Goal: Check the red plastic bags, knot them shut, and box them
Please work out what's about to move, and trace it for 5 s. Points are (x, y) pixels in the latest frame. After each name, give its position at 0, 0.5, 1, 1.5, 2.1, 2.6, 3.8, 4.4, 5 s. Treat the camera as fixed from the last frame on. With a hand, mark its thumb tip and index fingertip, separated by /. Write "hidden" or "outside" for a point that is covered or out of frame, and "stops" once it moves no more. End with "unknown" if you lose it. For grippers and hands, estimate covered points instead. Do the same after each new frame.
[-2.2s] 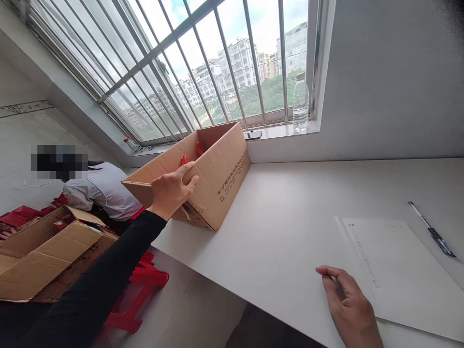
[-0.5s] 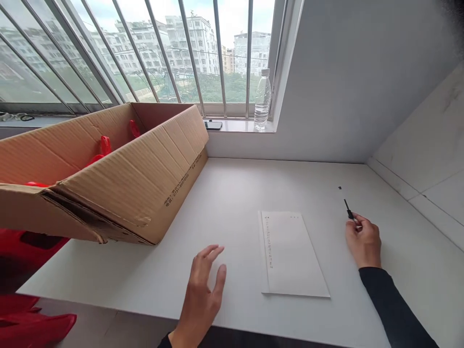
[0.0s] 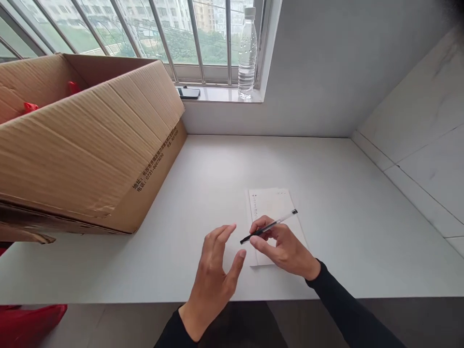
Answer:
black and clear pen: (270, 226) (307, 236) (291, 249) (288, 245) stops
black pen cap: (246, 239) (246, 274) (260, 270) (260, 270) (261, 270) (261, 269) (260, 269) stops
left hand: (237, 251)/(237, 231) (245, 284)/(250, 286) (259, 282)/(260, 281) (259, 281)/(261, 279) (260, 282)/(262, 278) (259, 282)/(261, 278) (260, 280)/(262, 277) stops
right hand: (251, 238)/(251, 237) (292, 232)/(283, 234) (272, 246)/(266, 243) stops

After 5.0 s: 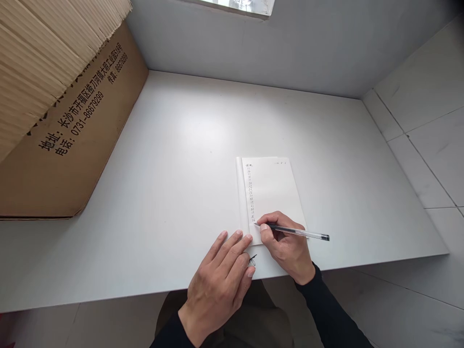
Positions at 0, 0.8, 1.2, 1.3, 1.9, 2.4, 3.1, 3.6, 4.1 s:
black and clear pen: (293, 231) (292, 231) (292, 231) (292, 231) (295, 230) (294, 230) (293, 230) (307, 248) (281, 258)
black pen cap: (252, 258) (253, 258) (253, 259) (253, 259) (253, 258) (253, 258) (254, 258) (244, 260) (247, 268)
right hand: (264, 227)/(259, 226) (264, 227)/(258, 228) (263, 227)/(259, 227) (264, 227)/(258, 228) (267, 226)/(261, 227) (265, 225)/(261, 226) (266, 228)/(261, 228) (276, 245)/(275, 249) (268, 251)/(244, 257)

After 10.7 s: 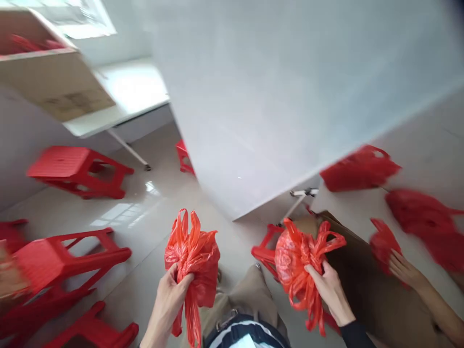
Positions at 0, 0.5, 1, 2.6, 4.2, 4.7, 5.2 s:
small bunch of red plastic bags: (192, 261) (65, 239) (48, 142) (123, 57) (130, 64) stops
large bunch of red plastic bags: (302, 265) (175, 215) (131, 142) (146, 61) (152, 63) stops
left hand: (195, 270)/(192, 270) (61, 245)/(65, 252) (46, 145)/(49, 153) (131, 60)/(128, 63) unknown
right hand: (309, 265)/(309, 261) (173, 209)/(175, 207) (130, 133)/(131, 134) (147, 59)/(149, 55) unknown

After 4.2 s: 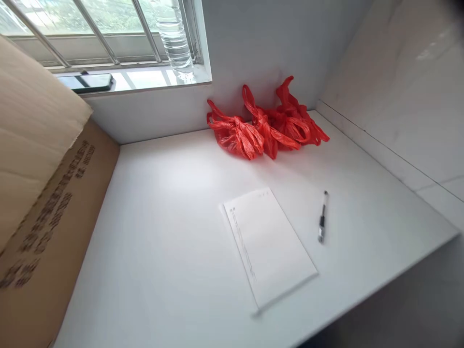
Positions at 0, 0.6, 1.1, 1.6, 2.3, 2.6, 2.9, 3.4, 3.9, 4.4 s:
red plastic bag with patterned packets: hidden hidden hidden (235, 139) (177, 248) (186, 290) (179, 320) (193, 346) outside outside

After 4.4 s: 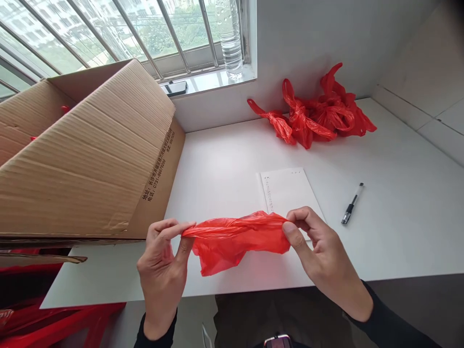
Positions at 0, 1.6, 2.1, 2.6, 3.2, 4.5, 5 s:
red plastic bag with patterned packets: (236, 241) (233, 259) (226, 273) (221, 270) (230, 275) (231, 269) (209, 279)
left hand: (194, 234)/(195, 225) (197, 270)/(181, 236) (203, 257)/(206, 240) (192, 251)/(194, 232) (202, 253)/(207, 234) (178, 288)/(178, 265) (196, 258)/(204, 243)
right hand: (282, 227)/(284, 233) (282, 214)/(288, 215) (243, 286)/(223, 286) (230, 245)/(235, 258) (264, 257)/(250, 263) (291, 239)/(285, 225) unknown

